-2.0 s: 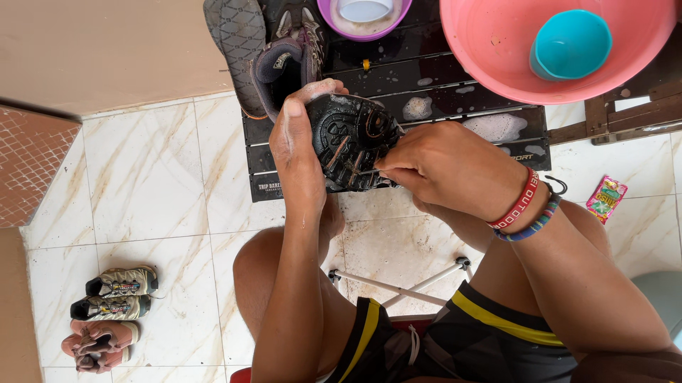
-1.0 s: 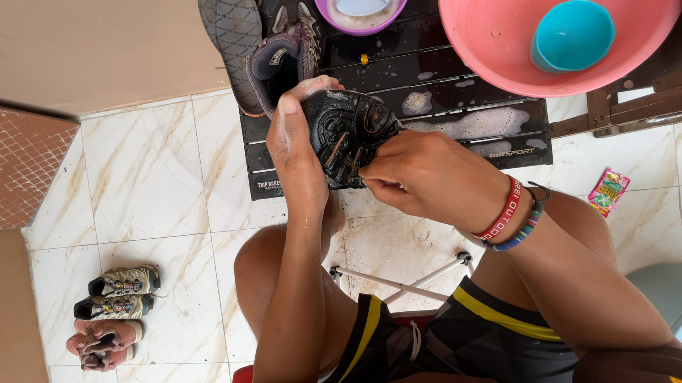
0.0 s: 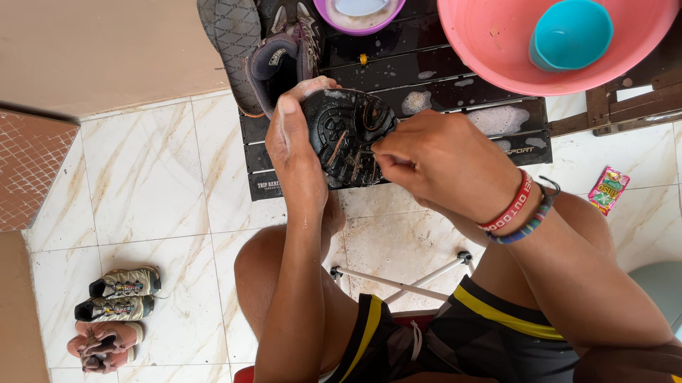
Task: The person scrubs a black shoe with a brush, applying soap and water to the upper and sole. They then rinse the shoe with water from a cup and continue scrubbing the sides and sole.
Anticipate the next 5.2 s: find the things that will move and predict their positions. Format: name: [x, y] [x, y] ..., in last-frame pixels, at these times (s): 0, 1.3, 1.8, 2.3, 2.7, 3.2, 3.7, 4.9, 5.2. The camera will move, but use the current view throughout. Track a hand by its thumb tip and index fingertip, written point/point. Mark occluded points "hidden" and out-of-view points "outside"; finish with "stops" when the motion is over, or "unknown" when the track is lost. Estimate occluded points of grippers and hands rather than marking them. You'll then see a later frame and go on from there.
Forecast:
black-soled hiking shoe: [347, 136] [348, 137] [349, 137] [344, 135] [335, 133] stops
thin metal pick: [368, 152] [361, 165] [361, 167] [360, 160] [361, 150] [357, 155] [357, 147] [356, 159] [352, 157]
left hand: [283, 101]/[328, 87] [284, 103]/[329, 89] [285, 103]/[331, 91] [277, 104]/[322, 90] [266, 104]/[307, 90] [264, 105]/[302, 87] [260, 103]/[300, 87] [262, 106]/[300, 89] [267, 107]/[304, 90]
right hand: [383, 154]/[394, 168] [370, 170]/[373, 172] [373, 174]/[373, 173] [371, 160]/[373, 160] [372, 150]/[377, 154] [371, 154]/[370, 157] [369, 147]/[369, 150] [367, 165]/[371, 168] [365, 157]/[374, 165]

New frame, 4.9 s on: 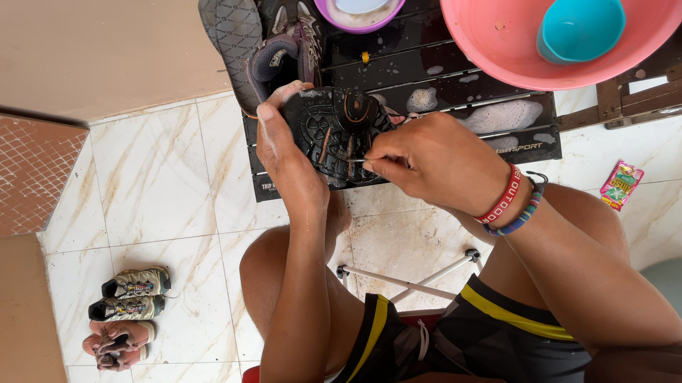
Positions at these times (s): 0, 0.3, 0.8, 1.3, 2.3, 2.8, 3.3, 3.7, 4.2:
black-soled hiking shoe: [336, 136] [337, 135] [337, 136] [338, 136] [340, 136] [358, 141] [355, 144] [357, 147] [340, 145]
thin metal pick: [358, 161] [354, 158] [357, 158] [368, 146] [367, 157] [391, 116] [384, 122] [390, 133] [374, 147]
left hand: [262, 109]/[300, 92] [267, 110]/[304, 92] [265, 109]/[304, 92] [268, 109]/[307, 92] [271, 106]/[313, 92] [272, 109]/[309, 95] [263, 114]/[299, 100] [279, 110]/[296, 107] [250, 113]/[272, 111]
right hand: [369, 166]/[374, 169] [367, 158]/[377, 166] [376, 161]/[386, 171] [382, 150]/[395, 159] [377, 157]/[387, 165] [397, 122]/[391, 113] [391, 127]/[385, 118] [397, 136]/[392, 133] [383, 149]/[377, 144]

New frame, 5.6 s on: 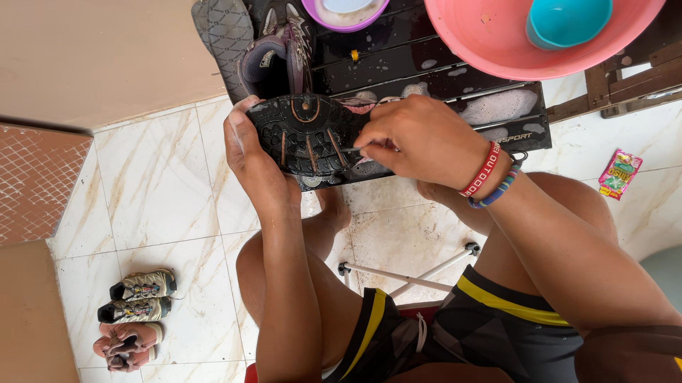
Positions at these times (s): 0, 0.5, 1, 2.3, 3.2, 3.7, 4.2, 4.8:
black-soled hiking shoe: [314, 138] [313, 136] [340, 139] [341, 134] [343, 133] [341, 130] [350, 137] [366, 136]
thin metal pick: [351, 150] [351, 163] [396, 124] [395, 115] [393, 111] [386, 111] [389, 107] [381, 112]
left hand: [233, 116]/[248, 103] [230, 114]/[246, 103] [244, 114]/[260, 106] [338, 122]/[273, 107] [370, 169]/[295, 94] [376, 170]/[289, 101] [368, 182]/[294, 109] [386, 186]/[332, 116]
right hand: [371, 148]/[373, 154] [369, 165]/[372, 168] [412, 127]/[411, 125] [404, 122]/[405, 123] [403, 114]/[409, 126] [395, 114]/[399, 123] [398, 107]/[406, 115] [389, 113]/[394, 113]

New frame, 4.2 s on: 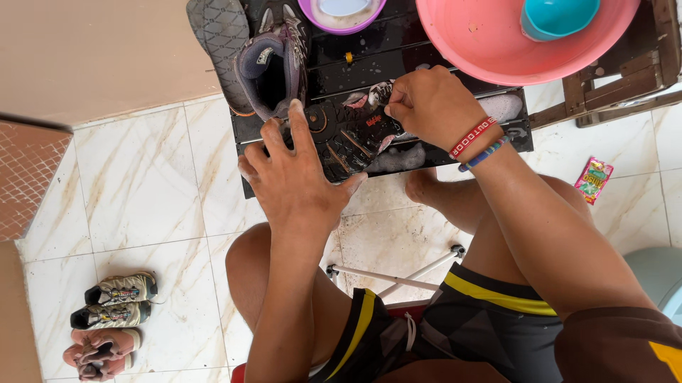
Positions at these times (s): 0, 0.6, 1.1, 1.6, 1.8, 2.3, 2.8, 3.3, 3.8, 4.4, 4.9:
black-soled hiking shoe: [346, 134] [362, 134] [356, 137] [355, 136] [355, 135] [355, 137] [355, 134] stops
left hand: [362, 179]/[292, 105] [380, 184]/[328, 114] [377, 189]/[329, 123] [376, 188]/[327, 126] [376, 188]/[327, 125] [376, 189]/[327, 127] [376, 188]/[325, 125] [383, 182]/[328, 123] stops
right hand: [392, 107]/[399, 115] [383, 113]/[389, 113] [377, 104]/[376, 105] [378, 115]/[378, 119] [379, 102]/[380, 105] [378, 110]/[379, 116] [382, 101]/[382, 107] [376, 108]/[378, 114] [382, 103]/[385, 104] [382, 104]/[386, 105] [380, 112]/[383, 111]

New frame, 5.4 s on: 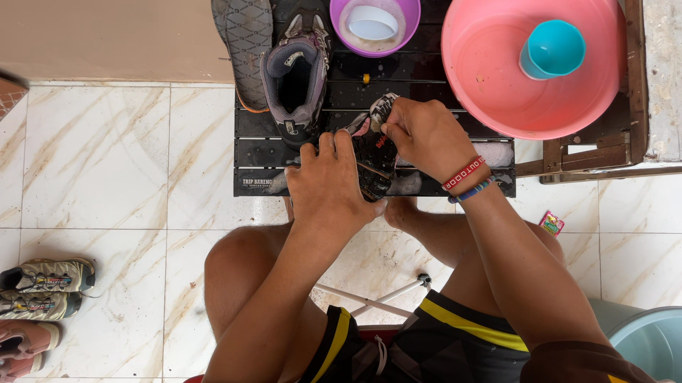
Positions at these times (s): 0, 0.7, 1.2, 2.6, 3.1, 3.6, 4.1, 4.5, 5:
thin metal pick: hidden hidden hidden hidden hidden hidden [380, 138] [403, 117] hidden
left hand: [385, 203]/[341, 136] [386, 204]/[342, 135] [385, 203]/[343, 136] [381, 207]/[341, 137] [376, 207]/[338, 138] [380, 214]/[347, 142] [374, 207]/[334, 135] [369, 198]/[320, 129] [372, 201]/[326, 131]
right hand: [390, 128]/[394, 133] [392, 124]/[398, 127] [381, 133]/[389, 134] [391, 122]/[394, 127] [390, 132]/[394, 137] [384, 128]/[390, 131] [392, 136]/[395, 135] [410, 110]/[410, 117] [398, 130]/[402, 139]

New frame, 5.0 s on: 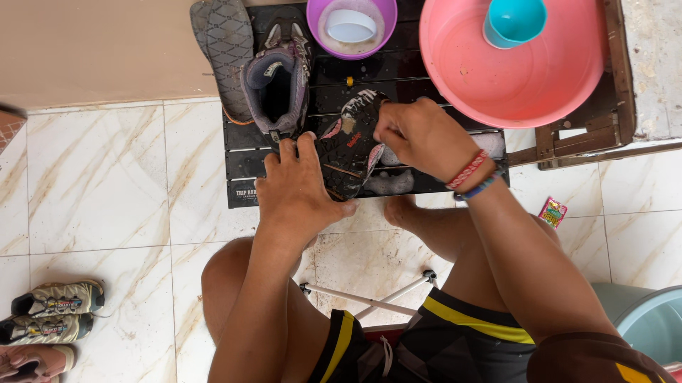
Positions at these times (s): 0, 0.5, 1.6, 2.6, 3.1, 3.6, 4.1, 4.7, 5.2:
black-soled hiking shoe: [346, 151] [345, 149] [343, 149] [329, 138] [330, 140] [331, 139] [326, 148] [322, 157] [349, 167]
thin metal pick: hidden hidden [371, 150] [351, 147] [358, 139] [379, 120] hidden hidden hidden
left hand: [361, 203]/[309, 137] [362, 201]/[310, 138] [361, 199]/[310, 137] [339, 179]/[287, 127] [337, 180]/[288, 126] [333, 186]/[285, 128] [324, 185]/[285, 138] [306, 213]/[284, 145] [314, 231]/[314, 143]
right hand: [380, 130]/[385, 139] [382, 131]/[386, 137] [379, 142]/[380, 146] [363, 142]/[370, 146] [369, 137]/[374, 136] [389, 123]/[392, 125] [396, 128]/[397, 124] [391, 122]/[387, 118] [390, 98]/[391, 116]

